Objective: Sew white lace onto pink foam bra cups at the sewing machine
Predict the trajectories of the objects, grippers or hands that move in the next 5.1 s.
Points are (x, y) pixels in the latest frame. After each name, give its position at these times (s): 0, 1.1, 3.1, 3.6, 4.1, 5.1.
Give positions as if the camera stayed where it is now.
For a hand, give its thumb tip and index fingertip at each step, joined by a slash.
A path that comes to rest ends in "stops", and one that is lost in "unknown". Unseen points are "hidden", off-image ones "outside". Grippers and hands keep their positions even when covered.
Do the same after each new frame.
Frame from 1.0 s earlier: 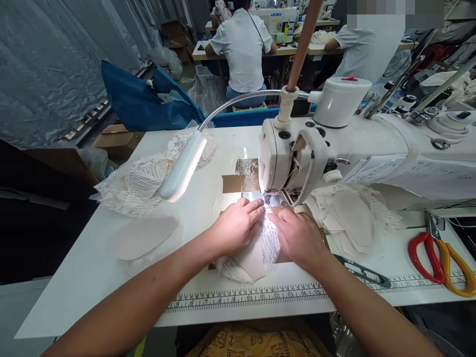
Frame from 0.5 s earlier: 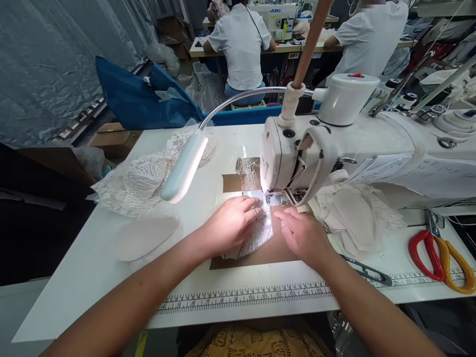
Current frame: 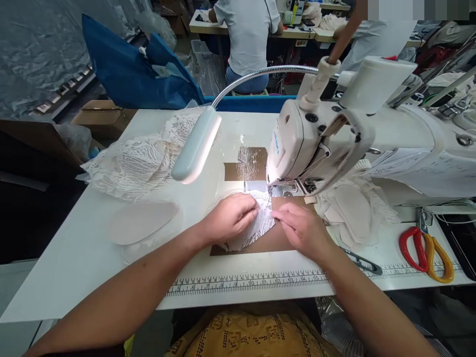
pink foam bra cup with white lace: (248, 221) (239, 212) (241, 186) (252, 227) (250, 224) (246, 210)
left hand: (258, 212)/(255, 218) (261, 227)/(274, 224) (252, 195)/(269, 192) (262, 213)/(261, 211) (263, 219)/(253, 221) (260, 212)/(267, 213)
right hand: (287, 220)/(272, 218) (294, 234)/(274, 227) (284, 211)/(268, 199) (286, 207)/(272, 200) (288, 212)/(271, 202) (285, 218)/(269, 211)

